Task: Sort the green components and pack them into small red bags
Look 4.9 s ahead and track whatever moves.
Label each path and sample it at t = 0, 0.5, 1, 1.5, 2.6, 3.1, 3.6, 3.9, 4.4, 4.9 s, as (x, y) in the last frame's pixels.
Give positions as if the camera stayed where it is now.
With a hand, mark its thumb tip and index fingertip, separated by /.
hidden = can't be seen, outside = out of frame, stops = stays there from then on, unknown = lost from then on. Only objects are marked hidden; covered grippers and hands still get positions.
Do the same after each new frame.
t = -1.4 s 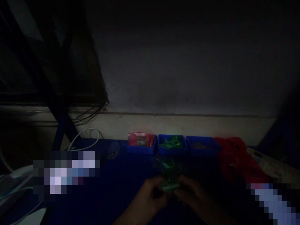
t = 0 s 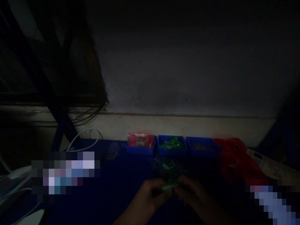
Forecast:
left hand: (175, 192)/(179, 194) (175, 193)/(181, 199) (175, 191)/(179, 205) (174, 189)/(179, 203) (172, 190)/(173, 194) stops
right hand: (175, 188)/(176, 194) (176, 187)/(175, 191) (177, 189)/(179, 194) (175, 189)/(174, 190) (173, 193)/(171, 189) stops

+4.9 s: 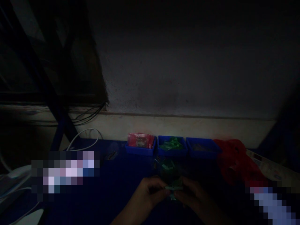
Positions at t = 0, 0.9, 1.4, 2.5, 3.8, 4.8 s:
small clear bag of green components: (173, 189) (171, 183) (171, 182) (169, 177) (168, 168) (168, 168)
left hand: (171, 191)/(173, 195) (165, 181)/(171, 181) (166, 184)/(169, 184) (164, 178)/(163, 175) (163, 196)/(172, 194) (172, 195)/(174, 200)
right hand: (173, 191)/(171, 189) (176, 182)/(171, 181) (177, 184)/(176, 182) (180, 184)/(176, 180) (185, 179)/(178, 173) (180, 187)/(174, 179)

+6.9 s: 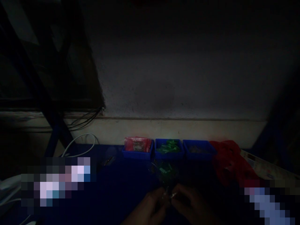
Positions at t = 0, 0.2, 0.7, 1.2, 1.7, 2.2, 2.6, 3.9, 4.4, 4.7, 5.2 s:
small clear plastic bag: (169, 195) (169, 195) (169, 196) (169, 200) (168, 199) (169, 199) (170, 200) (170, 199) (168, 189) (168, 189) (167, 192)
left hand: (173, 202)/(177, 202) (172, 200)/(171, 204) (169, 195)/(168, 203) (169, 195)/(170, 205) (170, 193)/(169, 207) (167, 196)/(167, 208) (167, 196)/(168, 210) (172, 193)/(175, 205) (167, 186)/(171, 195) (163, 183)/(170, 197) (167, 190)/(164, 175)
right hand: (173, 199)/(173, 202) (173, 197)/(175, 202) (172, 197)/(173, 204) (171, 199)/(172, 206) (171, 196)/(171, 205) (171, 195)/(171, 205) (172, 196)/(172, 206) (171, 193)/(174, 206) (172, 189)/(172, 195) (174, 188)/(170, 192) (173, 191)/(171, 194)

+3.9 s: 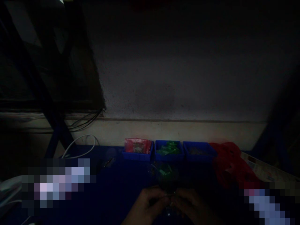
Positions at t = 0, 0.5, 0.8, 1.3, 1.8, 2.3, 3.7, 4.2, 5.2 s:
small clear plastic bag: (170, 201) (168, 191) (168, 191) (167, 194) (167, 196) (171, 191) (169, 196) (169, 198) (171, 195)
left hand: (172, 196)/(175, 207) (167, 189)/(171, 198) (163, 186)/(169, 200) (167, 192)/(164, 177) (168, 195)/(163, 196) (168, 194)/(171, 193) (168, 197)/(169, 200) (169, 200)/(170, 204) (170, 198)/(171, 202)
right hand: (171, 195)/(174, 209) (172, 191)/(172, 197) (174, 190)/(170, 194) (173, 194)/(171, 196) (172, 196)/(170, 196) (173, 193)/(169, 192) (173, 195)/(170, 195) (172, 196)/(172, 202) (173, 194)/(175, 198)

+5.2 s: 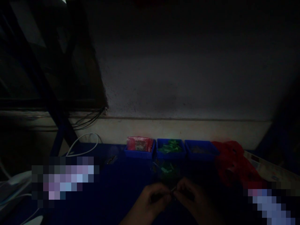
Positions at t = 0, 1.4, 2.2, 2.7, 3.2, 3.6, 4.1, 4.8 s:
left hand: (172, 195)/(173, 199) (168, 189)/(167, 193) (167, 192)/(167, 190) (169, 195)/(165, 173) (168, 189)/(167, 194) (168, 189)/(165, 197) stops
right hand: (175, 191)/(176, 195) (175, 187)/(172, 193) (177, 188)/(171, 192) (178, 187)/(171, 190) (175, 190)/(171, 195) (175, 191)/(170, 194) (174, 191)/(171, 196) (175, 192)/(171, 197)

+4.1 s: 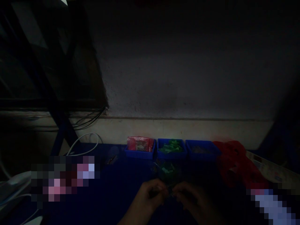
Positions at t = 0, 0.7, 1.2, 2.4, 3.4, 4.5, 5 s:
small clear plastic bag: (171, 192) (170, 191) (171, 189) (174, 188) (171, 188) (184, 175) hidden
left hand: (168, 190)/(166, 197) (168, 192)/(166, 197) (167, 192)/(166, 197) (171, 194)/(173, 196) (169, 187)/(169, 188) (166, 194)/(170, 194) (166, 195)/(170, 196)
right hand: (176, 191)/(172, 196) (176, 192)/(172, 197) (176, 191)/(172, 195) (176, 194)/(171, 188) (179, 190)/(172, 189) (190, 171)/(185, 164) (189, 186)/(180, 175)

